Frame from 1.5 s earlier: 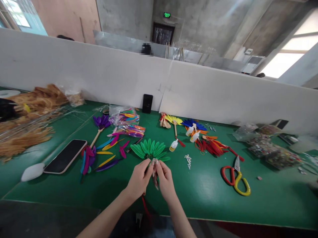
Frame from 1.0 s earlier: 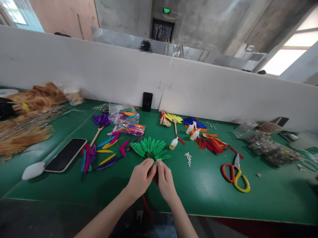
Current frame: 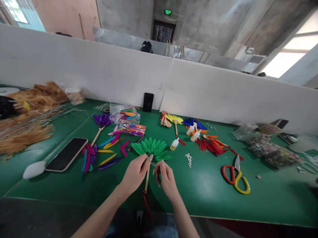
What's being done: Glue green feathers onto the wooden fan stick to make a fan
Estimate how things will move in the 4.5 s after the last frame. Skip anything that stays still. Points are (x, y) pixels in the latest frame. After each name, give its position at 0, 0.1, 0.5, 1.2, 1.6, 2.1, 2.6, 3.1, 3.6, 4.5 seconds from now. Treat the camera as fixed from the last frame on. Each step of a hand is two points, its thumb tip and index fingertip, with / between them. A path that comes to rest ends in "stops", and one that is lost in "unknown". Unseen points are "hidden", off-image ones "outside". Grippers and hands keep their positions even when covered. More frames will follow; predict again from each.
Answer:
small green feather: hidden hidden hidden hidden hidden hidden hidden hidden (152, 185) (140, 172)
left hand: (151, 159)/(147, 168) (153, 162)/(150, 170) (155, 165)/(152, 173) (152, 160)/(147, 169) (154, 162)/(151, 171) (149, 157)/(145, 166) (157, 162)/(152, 173) (155, 169)/(154, 173) (159, 195)/(153, 184) (145, 172)/(144, 173)
right hand: (161, 162)/(156, 174) (161, 162)/(156, 174) (157, 164)/(157, 176) (162, 161)/(156, 173) (156, 163)/(155, 175) (162, 161)/(155, 173) (160, 162)/(156, 174) (161, 163)/(155, 179) (154, 185)/(154, 200) (148, 193)/(153, 194)

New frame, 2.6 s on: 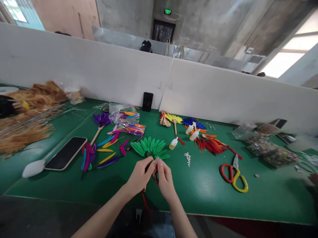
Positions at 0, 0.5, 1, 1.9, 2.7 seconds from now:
small green feather: hidden hidden (150, 183) (139, 171) hidden
left hand: (156, 161)/(151, 171) (153, 168)/(153, 171) (158, 193)/(151, 182) (144, 171)/(143, 172) (154, 182)/(157, 173)
right hand: (159, 161)/(155, 172) (160, 161)/(153, 177) (152, 183)/(153, 198) (147, 192)/(152, 193) (171, 195)/(174, 203)

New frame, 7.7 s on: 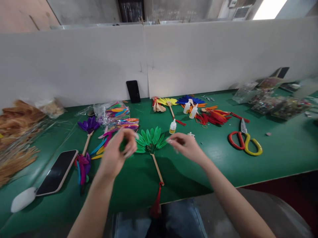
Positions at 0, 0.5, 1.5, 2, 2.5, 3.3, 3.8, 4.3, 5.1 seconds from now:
small glue bottle with yellow label: (173, 127) (173, 127) (165, 124) (166, 123) (161, 131) (150, 133) (168, 122) (157, 129) (154, 139)
small green feather: hidden hidden hidden (131, 125) hidden hidden (133, 134) (133, 133) hidden
left hand: (131, 128)/(140, 135) (151, 135)/(149, 138) (143, 133)/(136, 141) (136, 127)/(136, 132) unknown
right hand: (168, 144)/(168, 144) (149, 141)/(151, 150) (163, 127)/(167, 118) (168, 124)/(166, 119) (165, 123)/(165, 131) (144, 135)/(150, 136) (168, 119)/(165, 119) (152, 134)/(155, 132) (158, 144)/(160, 143)

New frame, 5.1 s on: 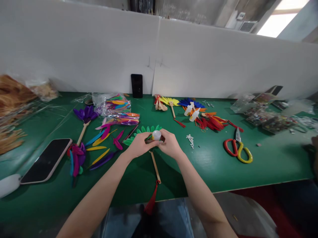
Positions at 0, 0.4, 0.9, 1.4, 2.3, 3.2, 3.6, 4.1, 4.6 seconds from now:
left hand: (160, 142)/(155, 142) (159, 139)/(158, 139) (159, 138)/(157, 136) (158, 139)/(157, 133) (158, 142)/(150, 145) (157, 143)/(153, 135) (156, 143)/(153, 134) (157, 144)/(154, 137) (159, 147)/(156, 142)
right hand: (160, 142)/(162, 141) (158, 139)/(161, 142) (156, 138)/(159, 140) (152, 140)/(157, 143) (152, 144)/(158, 146) (153, 140)/(159, 142) stops

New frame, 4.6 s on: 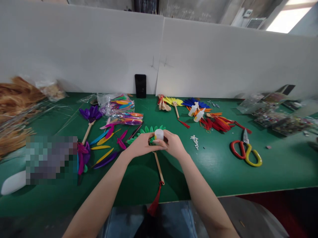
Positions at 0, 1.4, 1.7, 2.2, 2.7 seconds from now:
right hand: (155, 140)/(160, 141) (157, 141)/(160, 141) (160, 142)/(160, 142) stops

